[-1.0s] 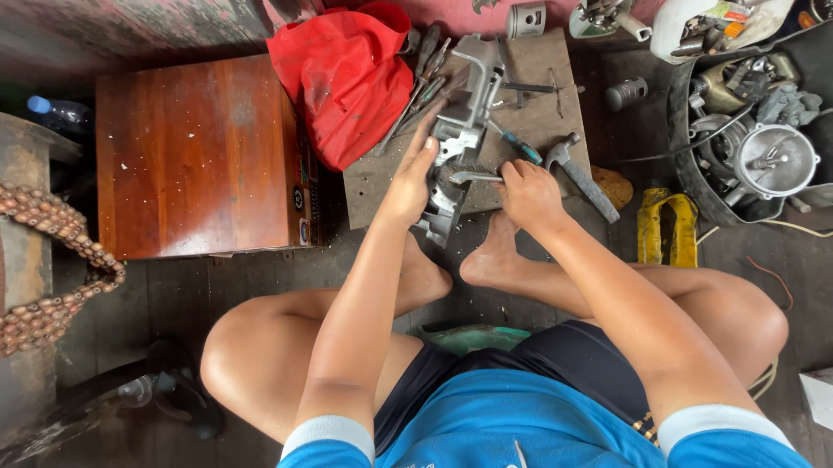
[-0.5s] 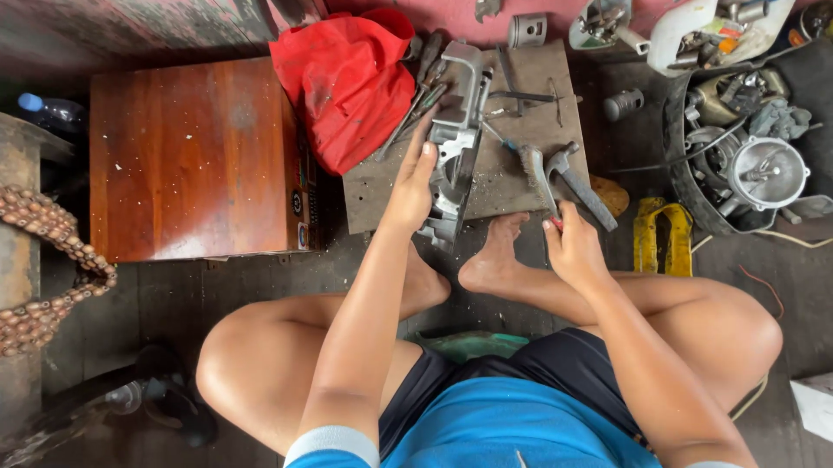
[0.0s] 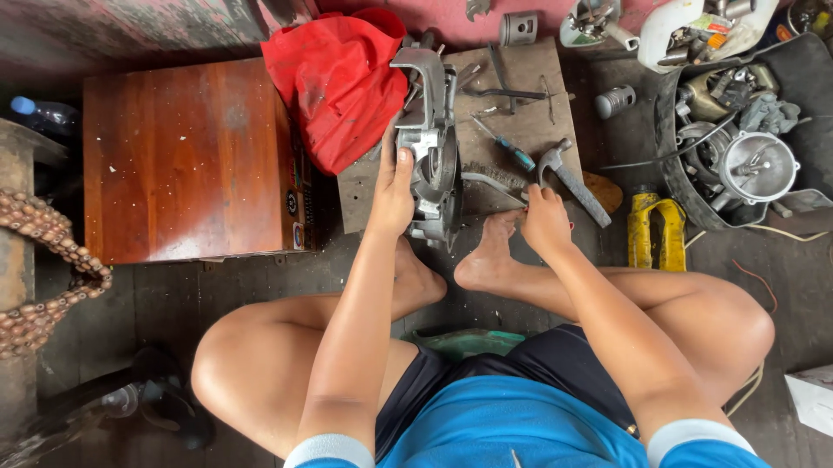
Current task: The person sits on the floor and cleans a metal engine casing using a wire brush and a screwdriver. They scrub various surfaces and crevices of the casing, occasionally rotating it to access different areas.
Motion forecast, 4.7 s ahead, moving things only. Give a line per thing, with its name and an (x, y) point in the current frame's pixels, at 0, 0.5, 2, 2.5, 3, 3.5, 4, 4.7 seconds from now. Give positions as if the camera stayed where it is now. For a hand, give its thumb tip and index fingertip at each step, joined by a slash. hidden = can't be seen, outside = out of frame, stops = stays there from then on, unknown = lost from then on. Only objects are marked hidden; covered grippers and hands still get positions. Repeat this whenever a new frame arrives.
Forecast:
metal engine casing: (427, 147) (415, 145) (440, 149) (441, 149) (447, 150) (450, 152) (449, 151) (418, 150)
wire brush with red handle: (501, 186) (497, 234) stops
screwdriver with teal handle: (508, 146) (500, 141) (483, 212) (480, 219) (497, 233) (498, 220) (499, 223) (549, 175)
left hand: (401, 147)/(392, 116) (379, 154)/(372, 126) (421, 152)/(415, 112) (422, 151)/(419, 112) (428, 156)/(429, 118) (431, 155)/(433, 118) (431, 155)/(431, 118) (416, 160)/(387, 118)
right hand: (525, 216)/(531, 196) (508, 179)/(525, 159) (503, 231)/(490, 204) (499, 235)/(485, 209) (521, 242)/(502, 222) (521, 236)/(502, 214) (520, 234)/(502, 214) (554, 191)/(557, 175)

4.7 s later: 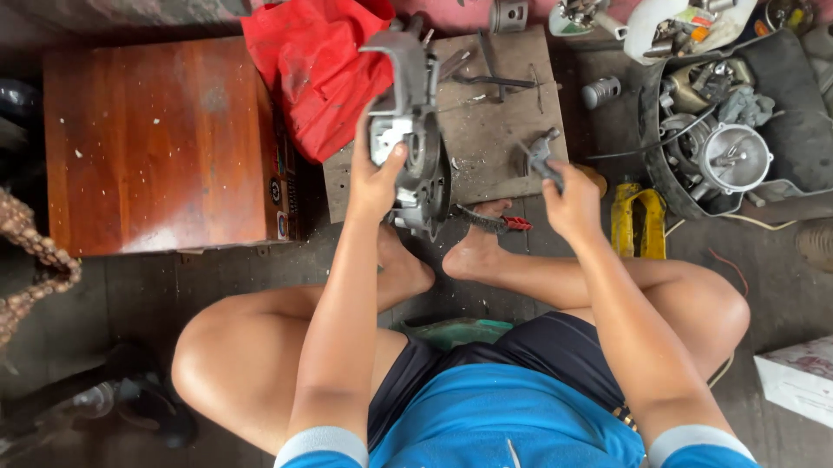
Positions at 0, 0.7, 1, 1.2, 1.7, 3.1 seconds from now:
metal engine casing: (410, 135) (406, 135) (416, 135) (426, 136) stops
wire brush with red handle: (495, 221) (492, 216) (491, 228) (497, 222) (491, 207) (454, 178)
screwdriver with teal handle: (539, 164) (502, 163) (502, 163) (502, 163) (502, 163) hidden
left hand: (407, 145)/(377, 102) (361, 142)/(358, 116) (378, 140)/(377, 105) (392, 140)/(396, 101) (399, 138)/(409, 93) (358, 137)/(415, 106)
right hand: (544, 180)/(547, 164) (515, 233)/(519, 231) (506, 232)/(508, 224) (526, 236)/(530, 225) (518, 213)/(520, 198) (489, 182)/(494, 171)

